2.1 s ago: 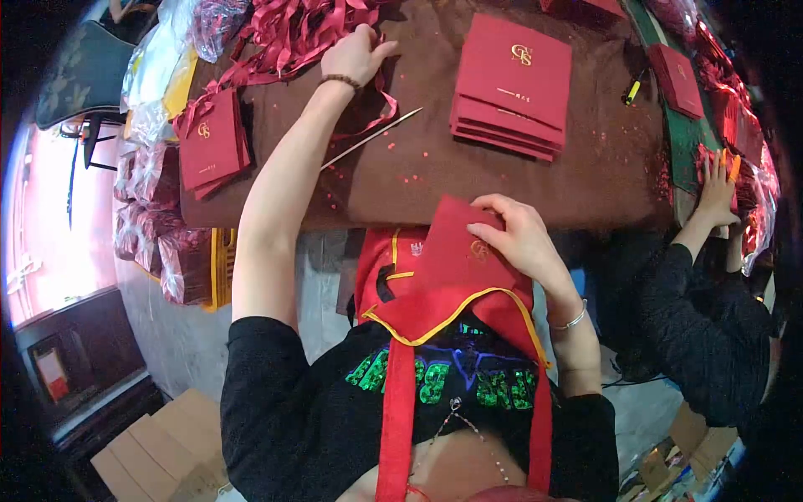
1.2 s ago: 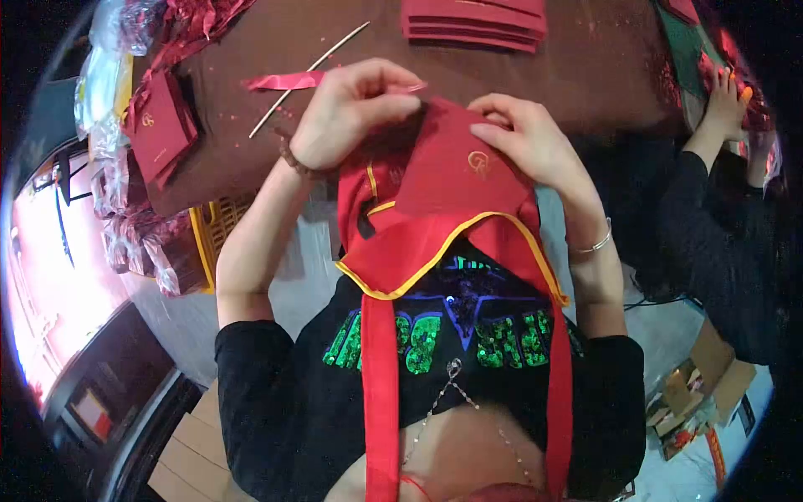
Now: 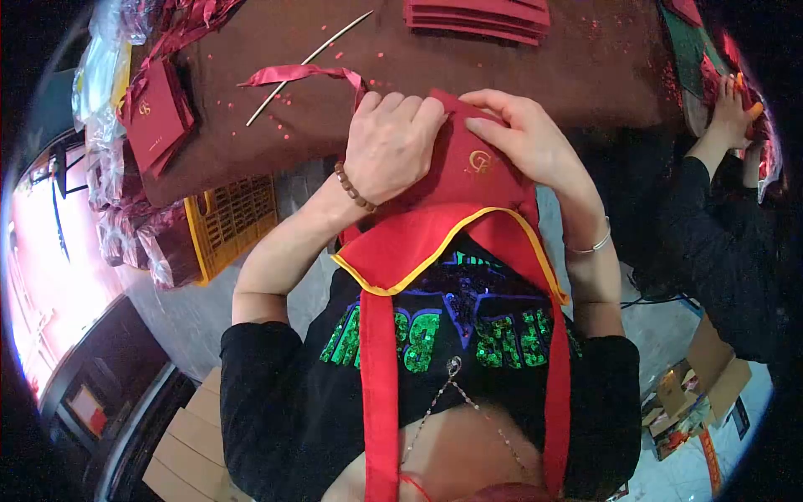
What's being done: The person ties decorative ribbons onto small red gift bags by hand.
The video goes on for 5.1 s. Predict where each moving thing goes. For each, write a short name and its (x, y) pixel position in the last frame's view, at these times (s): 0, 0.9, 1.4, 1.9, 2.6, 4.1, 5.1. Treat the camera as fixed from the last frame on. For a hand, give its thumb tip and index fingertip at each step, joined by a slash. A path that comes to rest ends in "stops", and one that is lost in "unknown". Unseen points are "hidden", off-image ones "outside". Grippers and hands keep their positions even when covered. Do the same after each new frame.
red satin ribbon: (336, 73) (349, 77) (352, 78) (356, 77) (333, 80) (328, 99) (363, 127)
left hand: (435, 122)/(430, 123) (450, 118)/(435, 120) (454, 125)/(436, 128) (455, 126)/(438, 129) (448, 97)/(435, 92) (449, 126)/(447, 116) (266, 154)/(272, 135)
right hand: (472, 124)/(461, 107) (473, 126)/(460, 107) (472, 131)/(457, 111) (475, 133)/(461, 117) (470, 136)/(463, 112) (473, 145)/(487, 123) (515, 150)/(513, 139)

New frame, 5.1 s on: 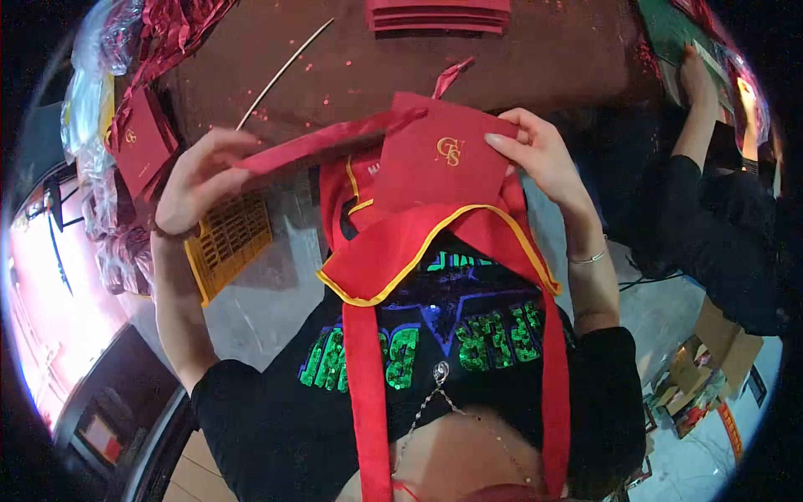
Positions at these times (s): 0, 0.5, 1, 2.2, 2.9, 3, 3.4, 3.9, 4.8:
small red gift bag with gold logo: (442, 161) (427, 164) (428, 170) (437, 176) (432, 173) (433, 172) (435, 177) (442, 179) (398, 188)
red satin ribbon: (336, 134) (365, 129) (409, 93) (413, 89) (409, 91) (410, 89) (407, 87) (397, 93) (390, 197)
left hand: (246, 170)/(250, 151) (311, 128)/(322, 109) (431, 137)/(417, 138) (440, 137)/(433, 135) (423, 140)/(434, 132) (427, 143)/(433, 136) (430, 147)/(431, 143) (436, 154)/(434, 149) (417, 136)/(411, 143)
right hand: (491, 139)/(488, 130) (471, 138)/(470, 126) (463, 137)/(456, 125) (465, 147)/(464, 130) (456, 152)/(447, 127) (456, 152)/(448, 125) (458, 154)/(450, 126) (454, 155)/(447, 127) (430, 164)/(432, 142)

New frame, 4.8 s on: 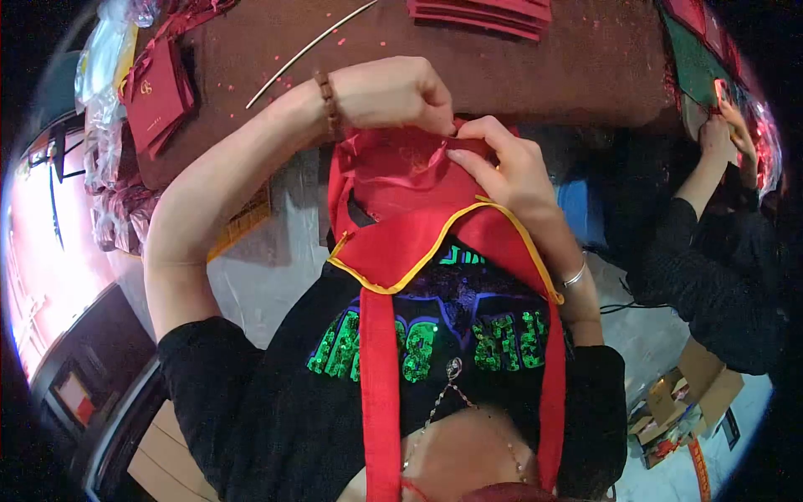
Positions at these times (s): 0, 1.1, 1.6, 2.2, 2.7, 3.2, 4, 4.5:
small red gift bag with gold logo: (417, 173) (408, 167) (427, 143) (441, 143) (441, 161) (437, 159) (452, 154) (452, 153)
red satin ribbon: (408, 181) (429, 139) (462, 103) (422, 56) (453, 56) (448, 59) (466, 58) (465, 60)
left hand: (445, 124)/(436, 131) outside (387, 78)/(414, 81) (410, 107)/(413, 103) (419, 129)/(416, 105) outside outside (415, 80)/(417, 66)
right hand: (452, 154)/(457, 133) (460, 160)/(472, 127) (485, 131)/(504, 97) (473, 117)/(474, 96) (455, 96)/(450, 90) (443, 114)/(443, 102) (466, 109)/(458, 98) (462, 112)/(456, 95)

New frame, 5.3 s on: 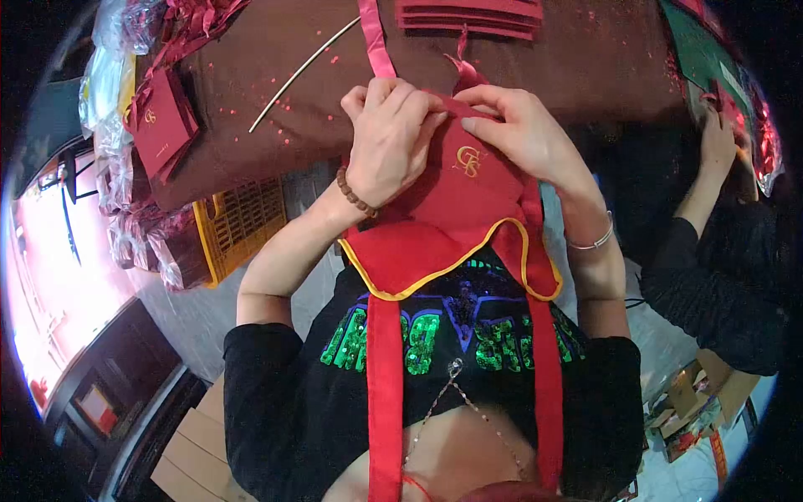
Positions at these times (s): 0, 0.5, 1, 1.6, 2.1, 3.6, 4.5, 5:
small red gift bag with gold logo: (457, 169) (457, 172) (457, 174) (458, 176) (455, 179) (434, 189) (435, 186) (447, 181)
red satin ribbon: (465, 69) (471, 71) (472, 71) (472, 72) (469, 78) (462, 94) (454, 80) (448, 93)
red satin ribbon: (376, 45) (375, 46) (376, 47) (377, 59) (374, 61) (386, 150) (375, 36) (365, 49)
left hand: (437, 117)/(437, 107) (441, 120)/(438, 112) (442, 118)/(437, 112) (435, 136)/(434, 129) (437, 133)/(439, 125) (424, 140)/(418, 133) (432, 112)/(434, 97) (421, 136)/(418, 122)

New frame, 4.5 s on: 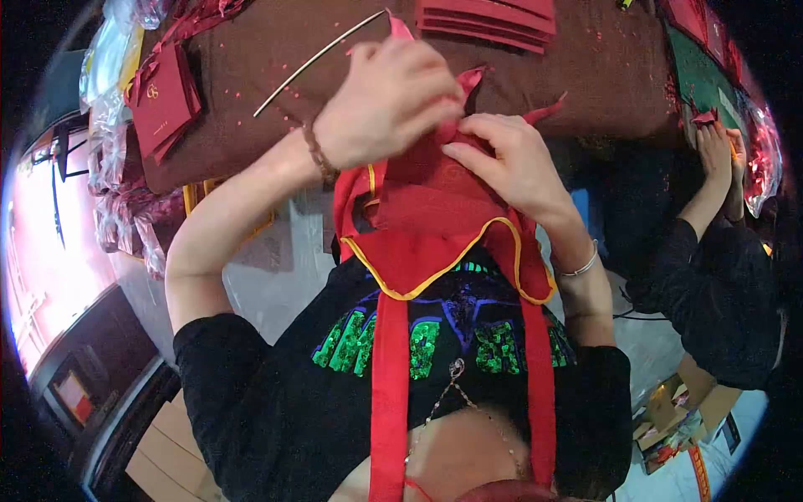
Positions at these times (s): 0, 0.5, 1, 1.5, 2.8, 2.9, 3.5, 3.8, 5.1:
small red gift bag with gold logo: (442, 183) (452, 180) (455, 176) (443, 179) (479, 188) (477, 187) (461, 193) (467, 189) (424, 182)
red satin ribbon: (469, 83) (460, 95) (480, 91) (454, 89) (463, 89) (461, 88) (465, 84) (460, 85) (405, 124)
red satin ribbon: (401, 30) (386, 43) (364, 137) (407, 82) (416, 93) (413, 92) (391, 82) (385, 83) (426, 150)
left hand: (448, 110)/(450, 96) (432, 133)/(430, 119) (313, 155)/(325, 128) (350, 56)/(370, 48) (470, 167)/(471, 161) (468, 165)/(469, 156) (479, 165)/(476, 138) (480, 169)/(474, 142) outside/(463, 1)
right hand: (450, 153)/(460, 131) (504, 175)/(515, 152) (508, 165)/(509, 147) (500, 154)/(492, 138) (503, 164)/(495, 144) (502, 161)/(494, 144) (496, 171)/(488, 147) (498, 173)/(494, 153) (469, 175)/(479, 150)

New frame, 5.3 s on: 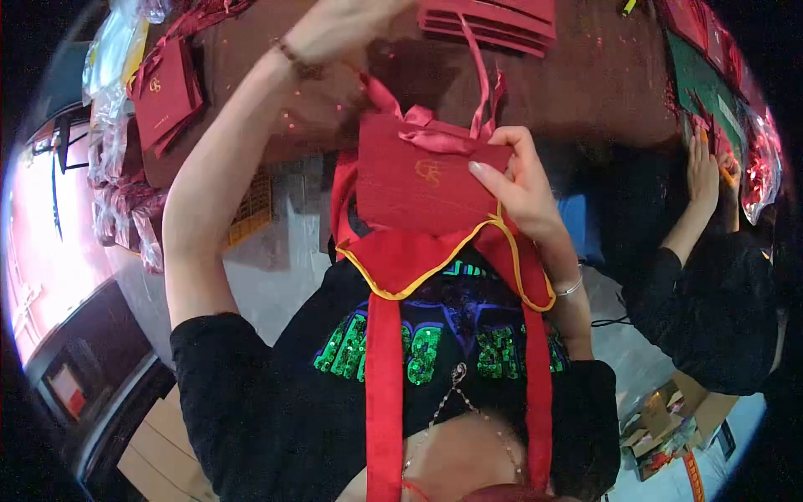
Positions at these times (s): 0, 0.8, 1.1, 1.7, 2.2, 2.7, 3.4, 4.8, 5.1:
small red gift bag with gold logo: (427, 176) (423, 166) (434, 154) (449, 168) (448, 129) (472, 200) (480, 192) (459, 139) (434, 155)
red satin ribbon: (418, 115) (425, 97) (440, 86) (495, 86) (459, 81) (498, 163) (492, 153) (469, 94) (423, 74)
red satin ribbon: (437, 141) (437, 120) (453, 107) (437, 64) (391, 32) (444, 103) (446, 107) (410, 47) (399, 56)
left hand: outside/(425, 2) (353, 32)/(349, 28) (379, 81)/(380, 97) (455, 168)/(486, 163) (400, 130)/(390, 119) (421, 189)/(416, 173) (427, 187)/(422, 171) (415, 116)/(422, 92) (419, 139)/(423, 114)
right hand: (474, 169)/(487, 143) (467, 162)/(486, 126) (485, 149)/(506, 112) (507, 114)/(519, 82) (573, 157)/(557, 158) (517, 186)/(525, 166) (546, 153)/(562, 131) (570, 111)/(573, 108) (431, 93)/(437, 72)

